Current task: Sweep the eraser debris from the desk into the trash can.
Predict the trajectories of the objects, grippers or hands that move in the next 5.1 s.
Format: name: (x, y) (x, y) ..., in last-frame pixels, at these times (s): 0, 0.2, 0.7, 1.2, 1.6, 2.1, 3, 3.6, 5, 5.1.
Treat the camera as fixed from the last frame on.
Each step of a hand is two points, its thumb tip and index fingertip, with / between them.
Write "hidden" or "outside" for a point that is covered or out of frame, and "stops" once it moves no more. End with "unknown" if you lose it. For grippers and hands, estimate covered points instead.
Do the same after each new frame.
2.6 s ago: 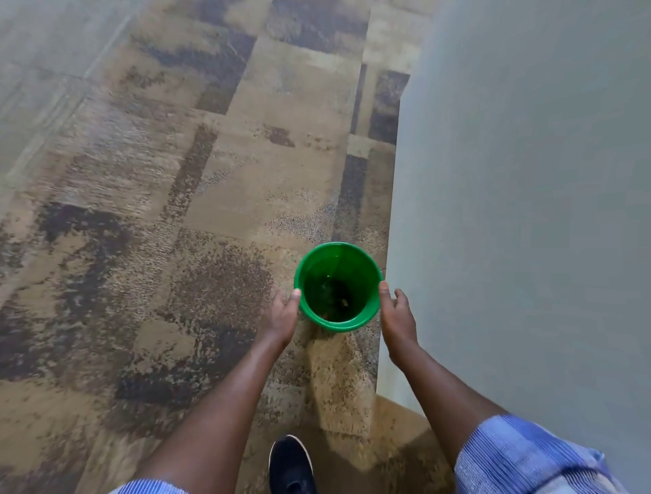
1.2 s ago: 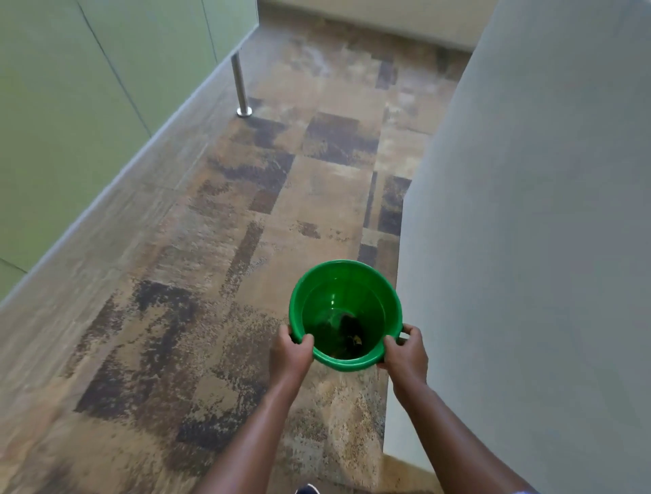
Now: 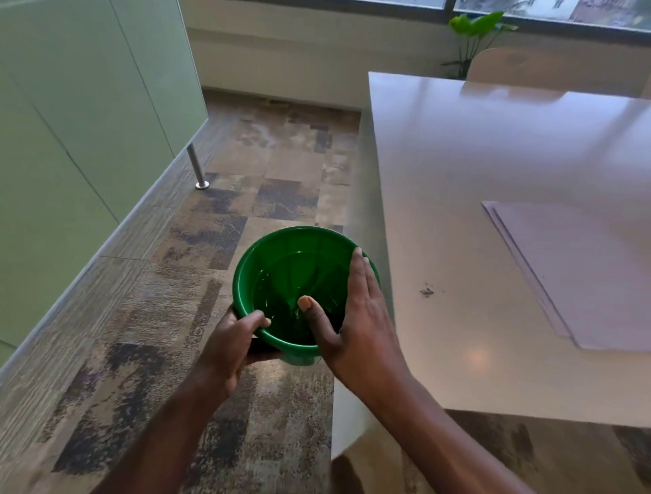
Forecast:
green plastic trash can: (303, 291) (316, 292) (316, 295) (317, 298) (315, 301) (315, 313) stops
right hand: (303, 296)/(360, 241) (367, 281)/(408, 228) (428, 300)/(467, 256) (408, 301)/(463, 266) (379, 300)/(436, 269) (377, 303)/(435, 268) (389, 292)/(438, 260) (374, 292)/(434, 261) (347, 307)/(397, 263) (320, 320)/(354, 265)

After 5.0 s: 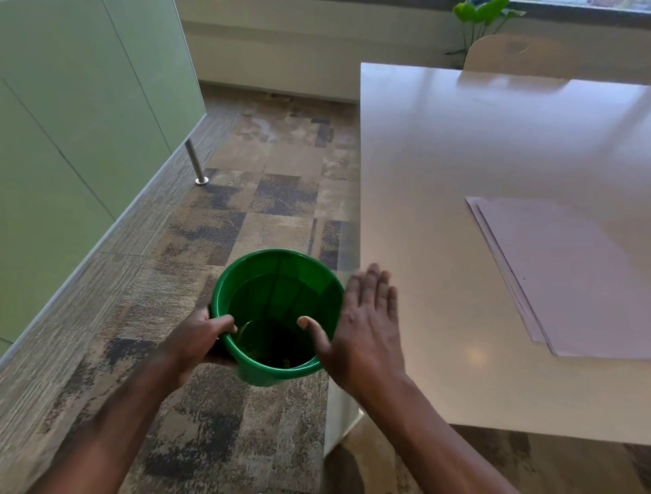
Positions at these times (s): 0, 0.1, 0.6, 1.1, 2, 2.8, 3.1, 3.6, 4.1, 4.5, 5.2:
green plastic trash can: (279, 314) (278, 314) (249, 317) (248, 330) (275, 370) (286, 376) (285, 375) (282, 370) stops
left hand: (232, 327)/(236, 316) (231, 327)/(237, 317) (205, 343)/(210, 329) (214, 354)/(211, 345) (256, 394)/(251, 383) (268, 393)/(266, 385) (267, 390)/(261, 385) (256, 359)/(245, 345) (219, 285)/(204, 272) (213, 213)/(202, 208) (398, 170)/(371, 157)
right hand: (305, 310)/(362, 263) (272, 324)/(314, 266) (278, 311)/(330, 286) (294, 336)/(300, 322) (302, 378)/(307, 370) (308, 386)/(313, 379) (303, 383)/(316, 377) (268, 354)/(283, 340) (228, 281)/(249, 263) (222, 203)/(246, 178) (432, 166)/(456, 130)

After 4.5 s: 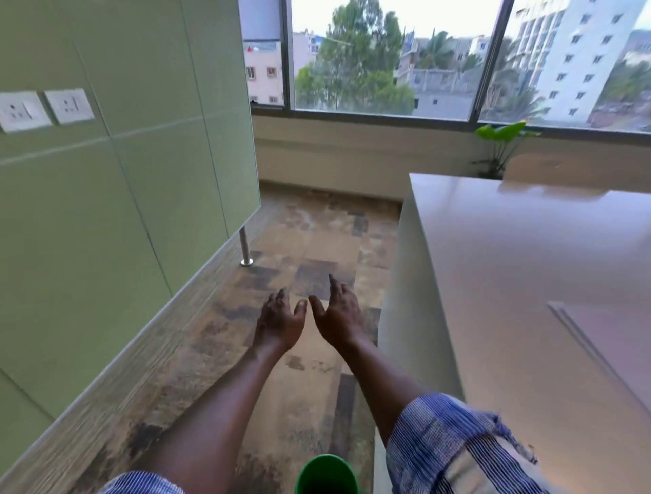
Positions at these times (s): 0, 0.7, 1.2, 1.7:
left hand: (301, 302)/(287, 295) (493, 275)/(460, 260) (588, 324)/(548, 298) (611, 363)/(560, 330)
right hand: (314, 294)/(333, 271) (529, 274)/(546, 242) (648, 338)/outside outside

